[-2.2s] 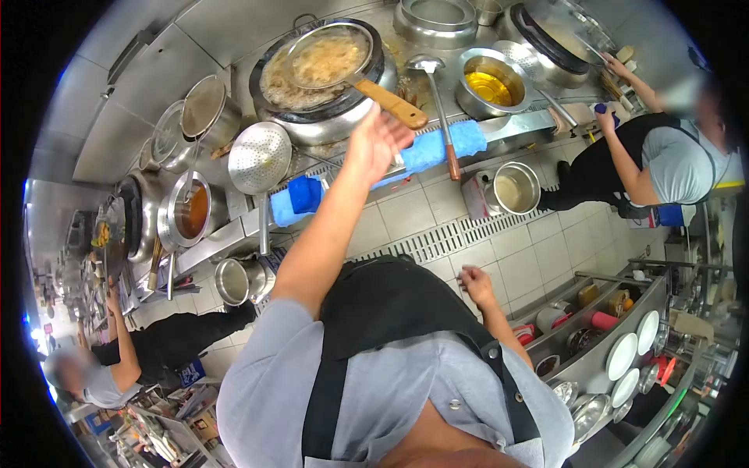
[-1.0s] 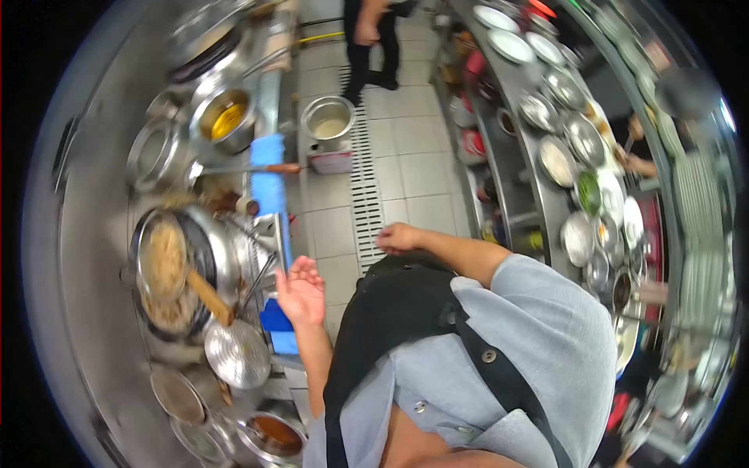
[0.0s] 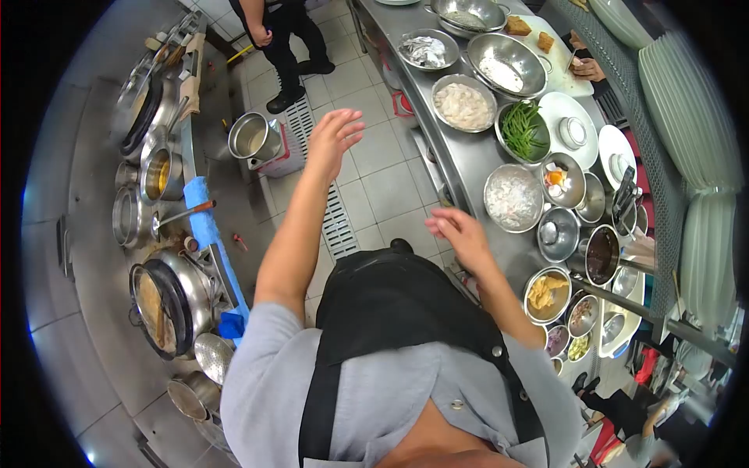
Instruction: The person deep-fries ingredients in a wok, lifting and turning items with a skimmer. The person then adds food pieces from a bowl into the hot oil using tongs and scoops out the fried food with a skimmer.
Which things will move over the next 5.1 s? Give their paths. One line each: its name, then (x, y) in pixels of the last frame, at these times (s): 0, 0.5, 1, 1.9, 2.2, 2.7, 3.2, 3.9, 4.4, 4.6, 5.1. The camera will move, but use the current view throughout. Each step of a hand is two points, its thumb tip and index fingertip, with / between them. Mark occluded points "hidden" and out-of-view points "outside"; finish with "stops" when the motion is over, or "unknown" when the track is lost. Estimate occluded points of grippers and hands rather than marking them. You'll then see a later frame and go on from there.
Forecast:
small steel bowl of white floured pieces: (427, 50) (429, 50) (354, 107) (250, 388) stops
left hand: (344, 112)/(348, 110) (408, 61)/(409, 63) (339, 131)/(342, 132) (265, 395)/(267, 394) (258, 400)/(266, 395) (183, 282)/(184, 278) (179, 324)/(181, 317) (145, 265)/(128, 265) (183, 299)/(172, 298) (171, 304)/(163, 303) (170, 350)/(166, 357)
right hand: (439, 220)/(431, 214) (490, 264)/(488, 254) (450, 222)/(446, 212) (242, 307)/(240, 304) (220, 314)/(220, 312) (171, 290)/(165, 293) (201, 211)/(201, 217) (124, 266)/(136, 292) (167, 337)/(166, 343) (170, 289)/(176, 292) (310, 161)/(310, 158)

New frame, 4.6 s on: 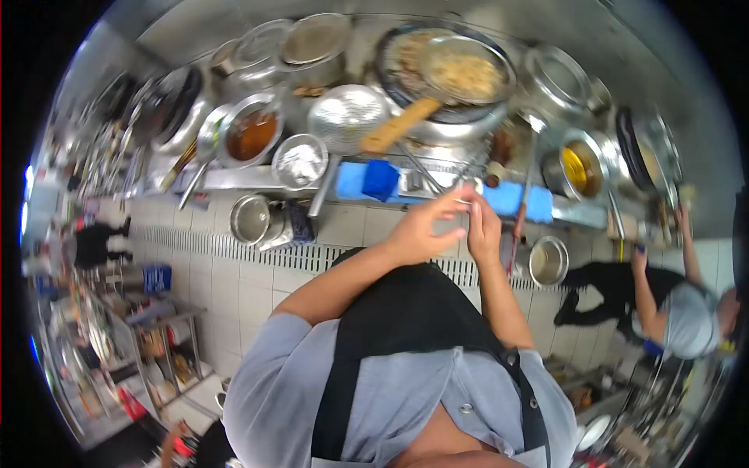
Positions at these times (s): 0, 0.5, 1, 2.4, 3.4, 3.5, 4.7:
mesh skimmer with wooden handle: (435, 99) (435, 99) (412, 86) (479, 101) (390, 110) stops
left hand: (458, 228)/(467, 207) (397, 170)/(390, 157) (328, 108)/(314, 79) (420, 295)/(402, 277) (197, 394)/(194, 381) (192, 387)/(190, 376) (152, 421)/(154, 421)
right hand: (474, 210)/(464, 203) (489, 327)/(492, 324) (494, 301)/(493, 297) (536, 160)/(522, 149) (351, 248)/(357, 242) (349, 246)/(355, 239) (162, 306)/(164, 300)

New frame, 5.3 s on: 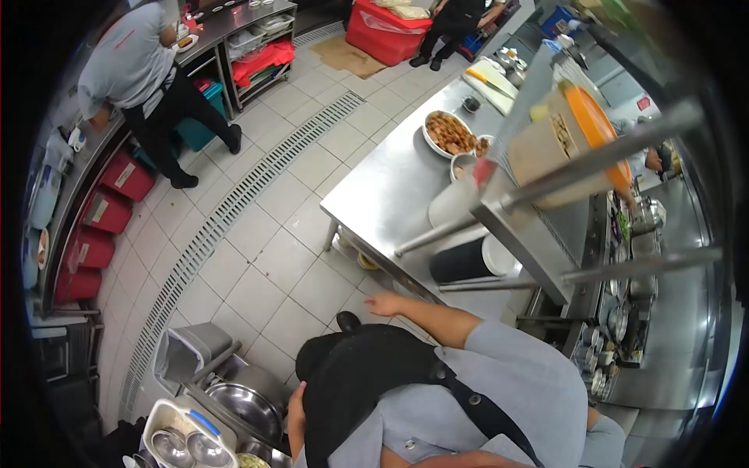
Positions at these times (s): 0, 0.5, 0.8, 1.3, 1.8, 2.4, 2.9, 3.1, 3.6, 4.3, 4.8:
left hand: (306, 384)/(310, 385) (221, 298)/(225, 305) (195, 254)/(199, 261) (202, 198)/(201, 204) (246, 169)/(247, 169) unknown
right hand: (367, 310)/(365, 301) (296, 252)/(300, 248) (280, 226)/(284, 227) (282, 205)/(286, 211) (272, 274)/(277, 282) (340, 420)/(343, 420) (356, 450)/(352, 448) (366, 461)/(360, 457) outside outside outside

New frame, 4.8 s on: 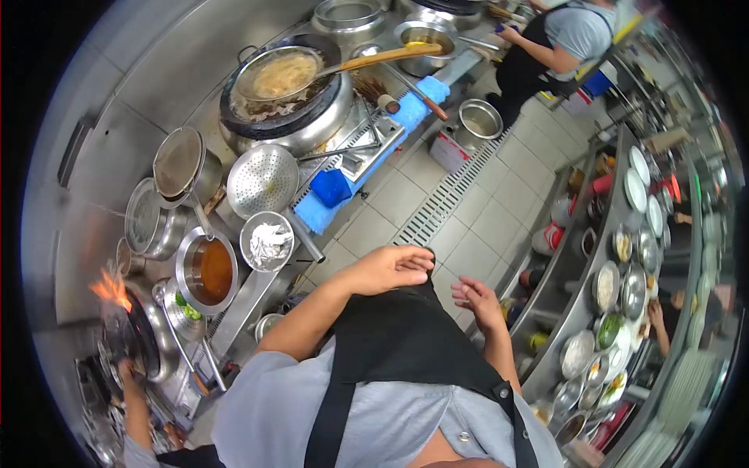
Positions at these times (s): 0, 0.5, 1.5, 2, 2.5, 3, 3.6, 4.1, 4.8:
mesh skimmer with wooden handle: (322, 73) (322, 73) (322, 73) (315, 75) (293, 48) (308, 73) (276, 63) (233, 110) (190, 174)
long steel ladle with wooden grip: (404, 82) (404, 82) (413, 70) outside (342, 10) (340, 45) (319, 52) (298, 60) (353, 62)
batch of golden fried food pieces: (282, 75) (282, 75) (282, 75) (282, 74) (265, 28) (295, 53) (260, 21) (234, 50) (303, 29)
left hand: (423, 278)/(431, 257) (432, 127)/(429, 127) (398, 54)/(400, 60) (385, 45)/(384, 49) (388, 53)/(374, 55) (368, 86)/(360, 85) (320, 104)/(314, 100) (264, 157)/(263, 148) (217, 204)/(219, 195)
right hand: (465, 285)/(461, 277) (441, 119)/(436, 121) (440, 102)/(441, 101) (450, 46)/(447, 41) (390, 27)/(375, 13) (392, 62)/(375, 44) (344, 59)/(335, 57) (330, 53)/(307, 60) (382, 70)/(367, 70)

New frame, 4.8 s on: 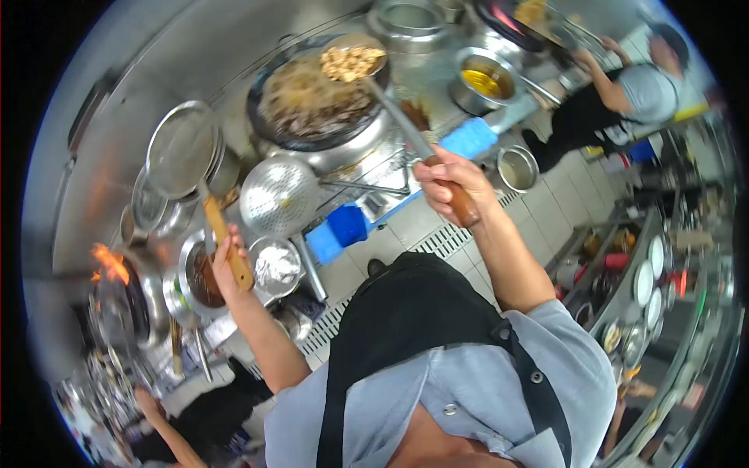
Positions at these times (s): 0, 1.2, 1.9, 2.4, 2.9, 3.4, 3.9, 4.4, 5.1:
mesh skimmer with wooden handle: (202, 187) hidden (219, 195) (219, 195) (219, 195) (219, 195) (219, 195) (219, 195) (336, 35)
long steel ladle with wooden grip: (404, 123) (604, 402) (625, 327) (502, 149) (452, 118) (454, 126) stops
batch of golden fried food pieces: (351, 62) (628, 381) (556, 439) stops
left hand: (227, 240)/(230, 226) (574, 333)/(581, 319) (565, 309)/(568, 289) (467, 253)/(460, 232) (418, 230)/(415, 229) (417, 192)/(410, 194) (438, 234)/(432, 228) (331, 347)/(328, 342) (276, 302)/(277, 301)
right hand: (437, 168)/(418, 148) (585, 410)/(592, 407) (601, 370)/(607, 351) (525, 210)/(524, 180) (476, 164)/(473, 140) (530, 200)/(525, 192) (445, 200)/(437, 197) (233, 232)/(236, 238) (411, 115)/(394, 81)

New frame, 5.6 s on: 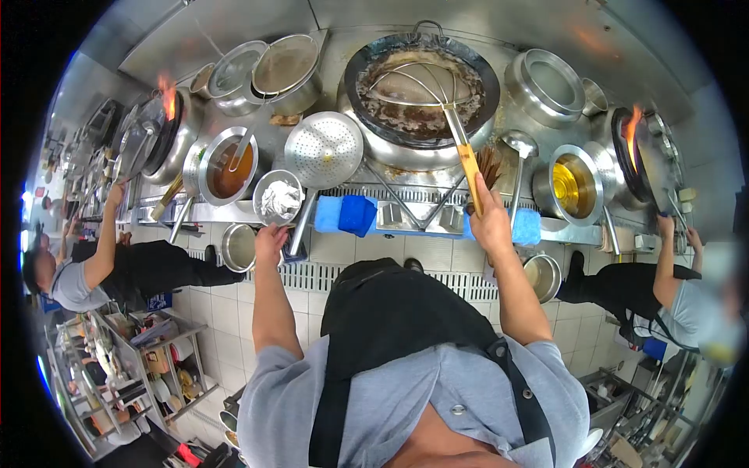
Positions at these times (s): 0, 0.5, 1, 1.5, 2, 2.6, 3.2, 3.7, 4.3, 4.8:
mesh skimmer with wooden handle: (451, 115) (456, 135) (457, 141) stops
small steel bowl of pale yellow pieces: outside outside outside outside outside (514, 423) (325, 268) (284, 216) (264, 178) (289, 145)
long metal tongs: (418, 207) (418, 207) (418, 207) (418, 207) (418, 207) (418, 207) (418, 207) (384, 226) (388, 269) (357, 170)
left hand: (273, 224)/(274, 222) (275, 222)/(277, 221) (262, 227)/(276, 230) (337, 249)/(334, 255) (361, 279)/(352, 279) (478, 379)/(481, 370) (311, 283)/(315, 274) (274, 234)/(278, 232) (264, 199)/(264, 202) (292, 166)/(286, 177)
right hand: (480, 214)/(482, 173) (487, 236)/(486, 197) (483, 248)/(485, 214) (477, 257)/(499, 239) (500, 453)/(499, 445) (497, 430)/(495, 425) (430, 227)/(429, 233) (396, 256)/(394, 258) (381, 329)/(385, 299) (405, 197)/(401, 166)

